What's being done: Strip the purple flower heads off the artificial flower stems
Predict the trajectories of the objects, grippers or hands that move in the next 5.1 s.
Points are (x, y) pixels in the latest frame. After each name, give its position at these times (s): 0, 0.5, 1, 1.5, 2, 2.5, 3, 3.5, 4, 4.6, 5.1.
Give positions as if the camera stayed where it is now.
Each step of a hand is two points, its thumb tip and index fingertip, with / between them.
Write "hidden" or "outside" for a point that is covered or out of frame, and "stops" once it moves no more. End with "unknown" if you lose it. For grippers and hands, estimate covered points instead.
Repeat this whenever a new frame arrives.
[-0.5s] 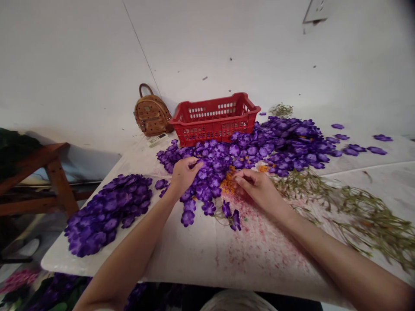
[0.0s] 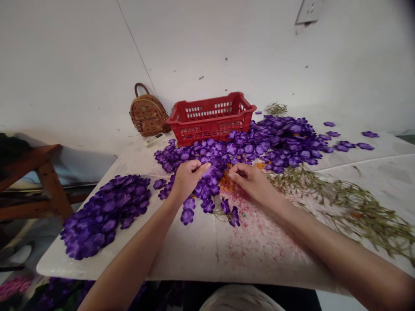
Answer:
purple flower head: hidden hidden (213, 175) (213, 175) (224, 171) (216, 173) (220, 176) (225, 175) (230, 176) stops
left hand: (209, 163)/(198, 176) (188, 166)/(196, 171) (216, 174)/(216, 175) (215, 172)/(215, 175) (226, 170)/(226, 173) (218, 171)/(219, 173) (222, 174)/(223, 176) (226, 174)/(229, 174) (229, 174)/(232, 175) (230, 174)/(233, 174) (233, 176)/(236, 177)
right hand: (230, 173)/(233, 181) (216, 178)/(217, 181) (219, 173)/(224, 180) (240, 198)/(237, 197) unknown

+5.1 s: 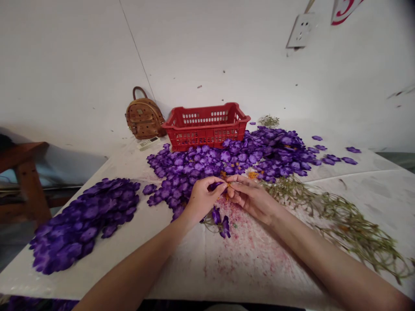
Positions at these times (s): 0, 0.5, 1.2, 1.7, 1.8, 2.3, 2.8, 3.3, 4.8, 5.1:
left hand: (225, 184)/(228, 185) (225, 184)/(227, 186) (218, 179)/(220, 180) (217, 180)/(218, 181) (218, 180)/(218, 181) (218, 181)/(219, 182) (218, 179)/(221, 179) (219, 184)/(221, 186) (220, 186)/(217, 177) (220, 184)/(219, 185)
right hand: (230, 184)/(229, 183) (231, 182)/(231, 183) (222, 186)/(227, 193) (224, 184)/(229, 191) (224, 184)/(230, 192) (225, 185)/(232, 194) (225, 185)/(233, 189) (225, 181)/(229, 186) (226, 184)/(232, 189) (226, 186)/(231, 190)

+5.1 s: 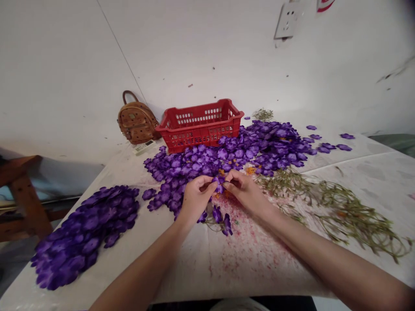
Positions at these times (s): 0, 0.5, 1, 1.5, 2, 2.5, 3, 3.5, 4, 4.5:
green stem sprig with purple flowers: (220, 221) (220, 221) (220, 221) (220, 221) (220, 221) (220, 221) (215, 199) (216, 192) (213, 198) (221, 189)
purple flower head: (220, 184) (221, 182) (224, 185) (222, 183) (221, 182) (225, 180) (235, 172) (229, 177) (218, 192) (230, 186)
left hand: (219, 183)/(218, 184) (220, 181)/(219, 183) (220, 184)/(221, 185) (221, 181)/(220, 184) (222, 184)/(216, 189) (213, 189)/(214, 189) (204, 195)/(211, 192) (214, 181)/(217, 184) (210, 181)/(209, 185) (217, 187)/(221, 188)
right hand: (225, 184)/(229, 188) (223, 184)/(228, 187) (223, 185)/(229, 185) (224, 178)/(230, 185) (219, 189)/(221, 185) (225, 183)/(228, 187) (232, 175)/(237, 182) (228, 178)/(230, 186) (217, 193)/(225, 198) (227, 181)/(234, 187)

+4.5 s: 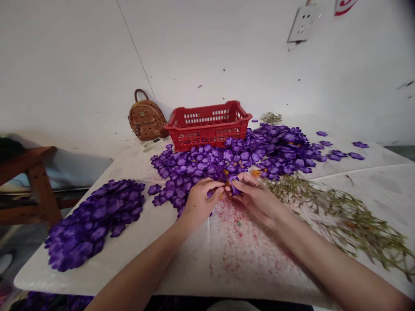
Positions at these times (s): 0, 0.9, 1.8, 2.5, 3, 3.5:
right hand: (233, 181)/(239, 188) (228, 185)/(233, 191) (232, 179)/(236, 190) (232, 184)/(235, 191) (228, 186)/(234, 192) (227, 188)/(237, 195)

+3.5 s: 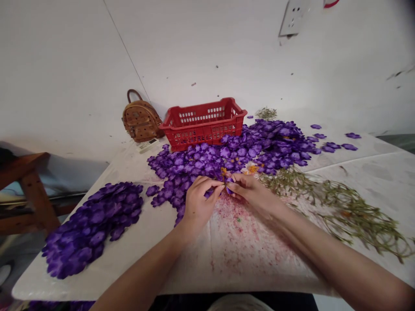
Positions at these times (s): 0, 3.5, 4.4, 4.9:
green stem sprig with purple flowers: (222, 189) (218, 198) stops
left hand: (221, 184)/(224, 187) (194, 182)/(198, 178) (177, 175)/(177, 178) (170, 214)/(168, 193)

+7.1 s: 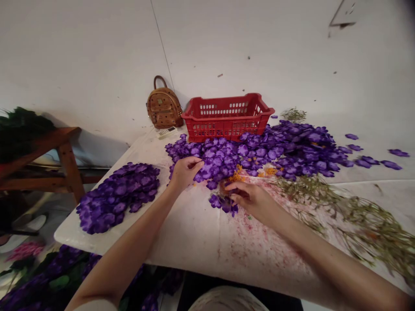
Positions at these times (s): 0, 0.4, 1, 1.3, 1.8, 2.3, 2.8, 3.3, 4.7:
purple flower head: hidden hidden (214, 179) (212, 175) (231, 173) (226, 170) (225, 177) (238, 182) (238, 180)
left hand: (204, 163)/(203, 166) (194, 166)/(193, 168) (213, 173)/(212, 174) (205, 171)/(208, 170) (233, 173)/(231, 177) (227, 172)/(226, 172) (222, 176)/(230, 180) (240, 183)/(243, 184) (237, 180)/(240, 173)
right hand: (231, 196)/(224, 193) (223, 209)/(221, 218) (218, 179)/(221, 182) (219, 175)/(219, 176) (233, 178)/(239, 186) (256, 193)/(251, 194) (243, 192)/(240, 194) (244, 180)/(249, 184) (246, 181)/(250, 189)

